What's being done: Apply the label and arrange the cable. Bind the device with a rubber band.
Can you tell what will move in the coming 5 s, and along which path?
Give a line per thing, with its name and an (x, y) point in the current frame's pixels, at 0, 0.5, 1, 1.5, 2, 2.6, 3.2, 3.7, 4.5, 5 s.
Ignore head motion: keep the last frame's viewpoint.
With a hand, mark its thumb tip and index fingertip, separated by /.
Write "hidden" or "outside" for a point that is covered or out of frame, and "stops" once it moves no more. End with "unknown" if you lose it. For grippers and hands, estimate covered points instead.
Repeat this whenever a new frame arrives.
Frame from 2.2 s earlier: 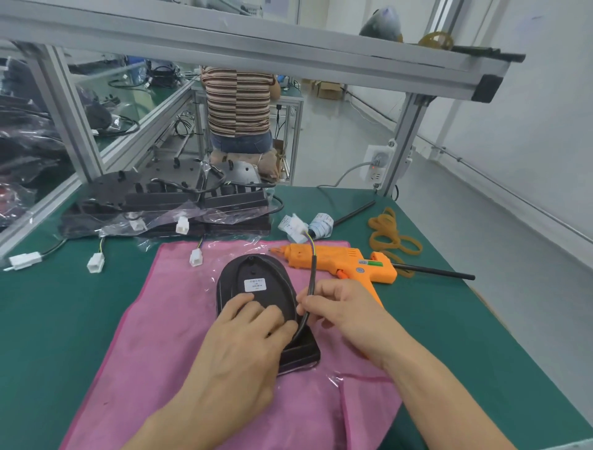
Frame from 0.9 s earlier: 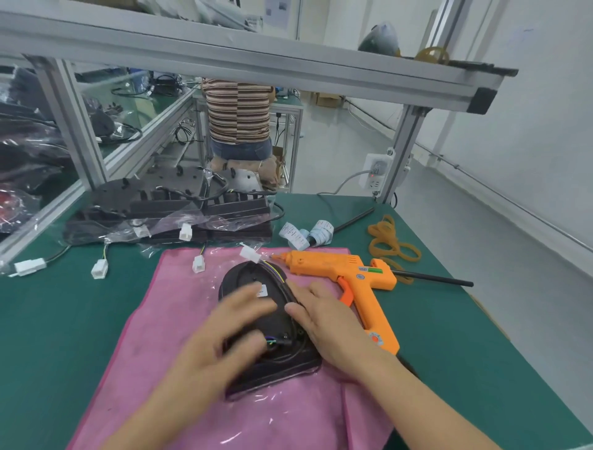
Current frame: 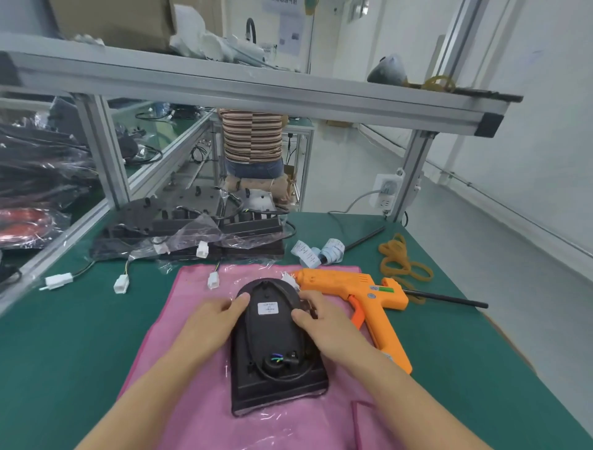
black oval device with cable: (275, 344) (276, 342) (274, 338) (276, 338) (273, 334) (276, 337) (274, 329) (274, 328) (274, 333) (270, 346)
tan rubber band: hidden hidden hidden (387, 251) (334, 265) (335, 289) (302, 277) (274, 267) (258, 303) (254, 311)
left hand: (247, 293)/(242, 316) (273, 297)/(277, 298) (269, 305)/(277, 306) (272, 304)/(277, 293) (263, 298)/(268, 270) (266, 302)/(274, 263) (306, 263)/(297, 255) (265, 224)/(270, 213) (224, 300)/(215, 286) (212, 321)/(204, 306)
right hand: (291, 309)/(291, 291) (300, 313)/(295, 303) (362, 256)/(363, 272) (393, 251)/(396, 254) (328, 266)/(316, 240) (311, 270)/(273, 284) (281, 292)/(279, 283) (281, 289)/(275, 251) (284, 301)/(283, 255) (275, 301)/(272, 276)

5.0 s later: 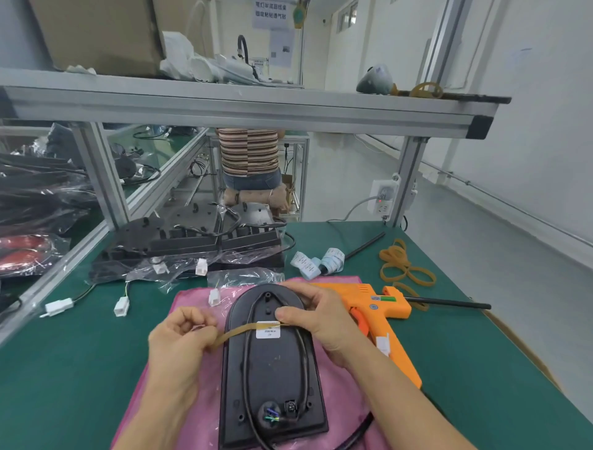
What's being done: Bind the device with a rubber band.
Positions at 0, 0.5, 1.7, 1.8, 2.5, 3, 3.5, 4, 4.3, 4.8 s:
black oval device with cable: (271, 364) (272, 357) (275, 346) (275, 349) (274, 358) (269, 372) (269, 353) (266, 354) (268, 353) (270, 349)
tan rubber band: (255, 327) (265, 324) (268, 315) stops
tan rubber band: hidden hidden (400, 248) (400, 247) (288, 338) (294, 344) (333, 358) (341, 382) (331, 380) (319, 342)
left hand: (213, 341)/(204, 326) (251, 331)/(252, 336) (271, 339)/(269, 318) (272, 342)/(269, 322) (273, 331)/(296, 298) (298, 320)/(311, 311) (274, 420)/(289, 367) (304, 384)/(297, 392) (308, 387)/(305, 387) (252, 355)/(233, 383)
right hand: (275, 316)/(270, 292) (277, 311)/(275, 291) (402, 267)/(405, 259) (399, 268)/(403, 259) (284, 319)/(282, 337) (264, 352)/(245, 352) (319, 321)/(290, 335) (313, 349)/(326, 418) (307, 365)/(313, 400) (301, 344)/(318, 367)

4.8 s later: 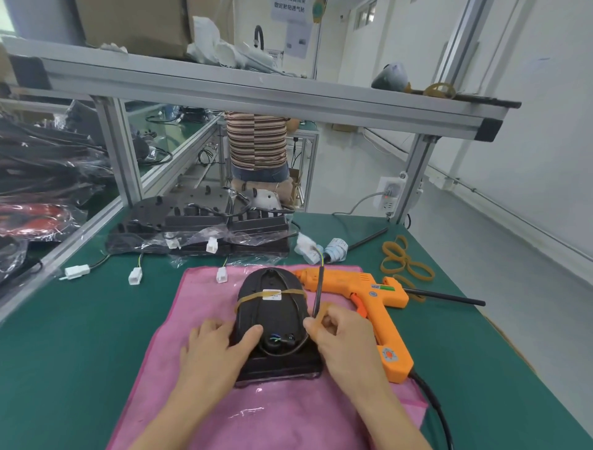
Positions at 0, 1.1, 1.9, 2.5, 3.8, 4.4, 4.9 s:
black oval device with cable: (274, 322) (278, 294) (275, 249) (278, 251) (278, 291) (275, 293) (272, 304)
tan rubber band: (270, 293) (278, 265) (286, 227) (288, 225) (273, 253) (268, 259) (269, 267)
tan rubber band: (321, 317) (328, 309) (301, 275) (277, 282) (281, 289) (280, 295) (279, 301)
left hand: (257, 326)/(239, 350) (261, 306)/(248, 275) (290, 311)/(282, 304) (217, 323)/(231, 279) (229, 313)/(224, 311) (278, 307)/(272, 281) (259, 301)/(268, 289)
right hand: (304, 318)/(318, 339) (296, 313)/(284, 296) (267, 280)/(269, 292) (280, 286)/(279, 282) (308, 312)/(293, 307) (297, 308)/(283, 306) (294, 291)/(276, 312)

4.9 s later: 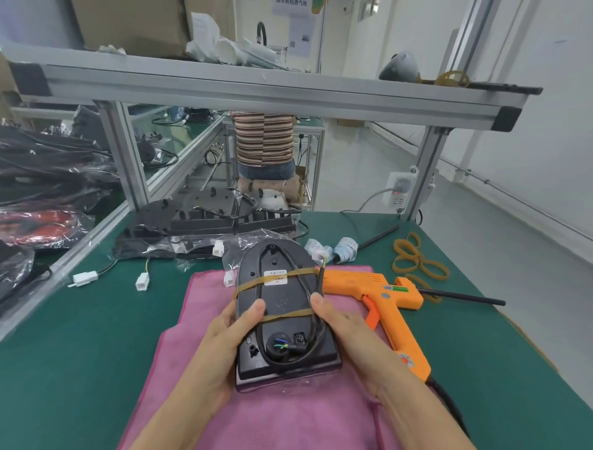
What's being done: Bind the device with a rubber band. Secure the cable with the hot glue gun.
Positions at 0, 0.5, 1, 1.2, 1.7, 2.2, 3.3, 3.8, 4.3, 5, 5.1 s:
black oval device with cable: (281, 310) (277, 333) (279, 335) (279, 336) (276, 330) (272, 327) (267, 317) (269, 321) stops
tan rubber band: (275, 276) (278, 299) (262, 301) stops
tan rubber band: (286, 315) (287, 334) (261, 325) stops
orange hot glue gun: (375, 289) (375, 289) (376, 290) (374, 290) (384, 271) (375, 237) (358, 254) (354, 256) (353, 254) (349, 258) (349, 258)
left hand: (267, 308)/(276, 294) (273, 333)/(273, 322) (279, 335)/(274, 323) (279, 335)/(273, 323) (273, 326)/(272, 319) (269, 318)/(271, 315) (253, 303)/(261, 294) (253, 306)/(263, 295) (253, 307)/(263, 298) stops
right hand: (303, 297)/(285, 318) (359, 306)/(353, 301) (378, 310)/(383, 301) (379, 307)/(388, 308) (388, 320)/(375, 311) (370, 268)/(360, 265) (365, 273)/(364, 279) (363, 277)/(358, 281) (360, 277)/(354, 281) stops

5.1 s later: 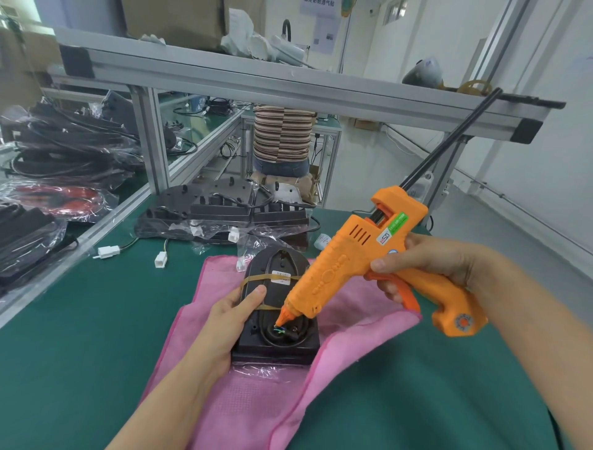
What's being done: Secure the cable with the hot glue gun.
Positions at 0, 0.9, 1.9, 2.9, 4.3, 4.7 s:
right hand: (371, 272)/(360, 274) (378, 277)/(365, 272) (367, 269)/(355, 266) (376, 272)/(370, 272) (369, 274)/(358, 269) (378, 275)/(372, 272)

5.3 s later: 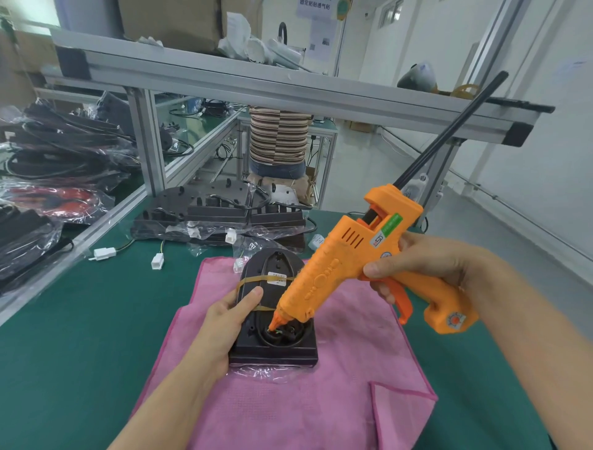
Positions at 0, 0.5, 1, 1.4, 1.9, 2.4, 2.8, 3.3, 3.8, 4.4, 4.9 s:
black oval device with cable: (273, 307) (274, 307) (274, 306) (274, 306) (274, 306) (268, 304) (264, 300) (267, 298) (240, 274) (21, 240) outside
tan rubber band: (271, 277) (271, 277) (271, 277) (271, 277) (271, 277) (264, 274) (257, 267) (258, 265) (231, 244) outside outside
tan rubber band: (265, 308) (265, 308) (265, 308) (265, 308) (265, 308) (276, 305) (274, 296) (274, 294) (237, 279) outside outside
orange hot glue gun: (356, 249) (364, 248) (377, 257) (372, 255) (367, 257) (394, 254) (383, 281) (378, 299) (368, 294) hidden hidden
left hand: (262, 290)/(270, 287) (262, 292)/(271, 288) (262, 290)/(271, 287) (262, 291)/(270, 288) (261, 290)/(269, 288) (252, 293)/(263, 287) (242, 284)/(252, 272) (247, 289)/(258, 280) (220, 270)/(229, 254) outside outside
right hand: (362, 275)/(350, 270) (371, 274)/(361, 271) (380, 281)/(373, 282) (375, 279)/(367, 280) (373, 282)/(362, 281) (382, 259)/(385, 274) (374, 278)/(367, 305) (367, 302)/(389, 315) (251, 271)/(254, 249) (36, 217)/(63, 213) outside

